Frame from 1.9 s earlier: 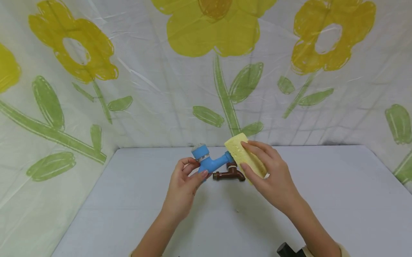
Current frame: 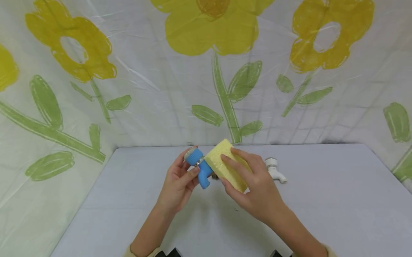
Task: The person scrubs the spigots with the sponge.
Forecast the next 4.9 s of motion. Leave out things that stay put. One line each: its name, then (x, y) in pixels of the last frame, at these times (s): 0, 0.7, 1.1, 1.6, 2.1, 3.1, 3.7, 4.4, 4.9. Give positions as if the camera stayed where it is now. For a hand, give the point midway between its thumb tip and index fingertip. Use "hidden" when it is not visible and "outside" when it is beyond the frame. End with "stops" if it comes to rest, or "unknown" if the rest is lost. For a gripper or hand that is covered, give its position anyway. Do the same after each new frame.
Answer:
blue spigot: (203, 168) (207, 163) (209, 157) (209, 154) (209, 151) (215, 159) (211, 158) (210, 159) (208, 161)
yellow sponge: (228, 166) (233, 163) (231, 164) (233, 168) (234, 169) (239, 163) (230, 167) (235, 162) (232, 165)
left hand: (197, 157) (200, 153) (205, 150) (200, 148) (199, 149) (205, 155) (204, 154) (213, 159) (203, 157)
right hand: (220, 168) (224, 166) (225, 167) (224, 173) (226, 177) (232, 170) (226, 167) (230, 173) (228, 175)

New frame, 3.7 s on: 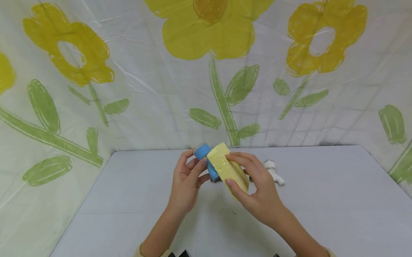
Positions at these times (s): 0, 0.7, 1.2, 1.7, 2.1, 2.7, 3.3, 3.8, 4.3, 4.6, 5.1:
blue spigot: (209, 161) (208, 162) (206, 164) (205, 161) (205, 160) (200, 158) (195, 157) stops
yellow sponge: (228, 170) (232, 165) (230, 169) (228, 171) (227, 172) (226, 175) (229, 178) (232, 178) (226, 171) (221, 175) (224, 173)
left hand: (202, 157) (210, 162) (201, 160) (195, 159) (195, 159) (187, 157) (182, 154) (180, 154) (184, 153) stops
right hand: (224, 170) (227, 177) (225, 179) (224, 179) (222, 178) (221, 182) (224, 185) (226, 185) (223, 179) stops

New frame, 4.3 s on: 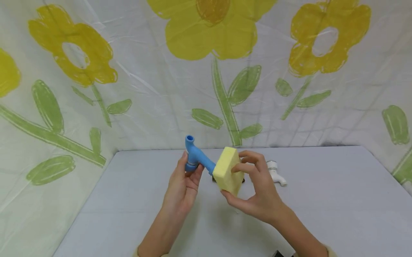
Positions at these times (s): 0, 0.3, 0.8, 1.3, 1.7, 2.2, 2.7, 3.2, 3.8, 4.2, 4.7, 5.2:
blue spigot: (196, 156) (194, 155) (196, 156) (195, 159) (205, 168) (210, 175) (211, 178) (205, 170) (204, 168) (210, 176) (212, 177) (210, 171)
yellow sponge: (229, 171) (223, 175) (227, 173) (223, 177) (226, 170) (233, 161) (235, 161) (234, 163) (237, 166) (242, 170) (242, 172) (242, 176)
left hand: (187, 153) (183, 152) (186, 153) (185, 149) (202, 159) (210, 161) (212, 168) (209, 167) (205, 170) (206, 177) (206, 178) (203, 173)
right hand: (225, 180) (222, 181) (225, 180) (223, 178) (224, 173) (229, 169) (231, 168) (228, 171) (231, 172) (236, 173) (236, 169) (236, 165)

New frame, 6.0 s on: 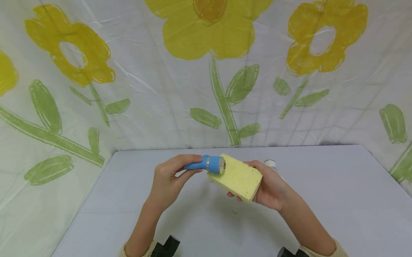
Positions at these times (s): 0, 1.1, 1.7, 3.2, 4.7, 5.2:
blue spigot: (205, 164) (202, 172) (206, 178) (209, 178) (210, 176) (206, 174)
yellow sponge: (236, 178) (236, 161) (238, 166) (237, 166) (240, 169) (242, 168)

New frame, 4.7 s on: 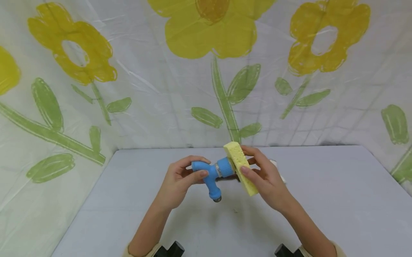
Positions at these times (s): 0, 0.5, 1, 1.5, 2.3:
blue spigot: (210, 175) (207, 172) (208, 176) (195, 173) (197, 175)
yellow sponge: (241, 168) (243, 167) (265, 171) (288, 170) (310, 180)
left hand: (206, 169) (205, 163) (209, 173) (195, 176) (195, 178)
right hand: (236, 158) (237, 157) (258, 160) (281, 169) (306, 182)

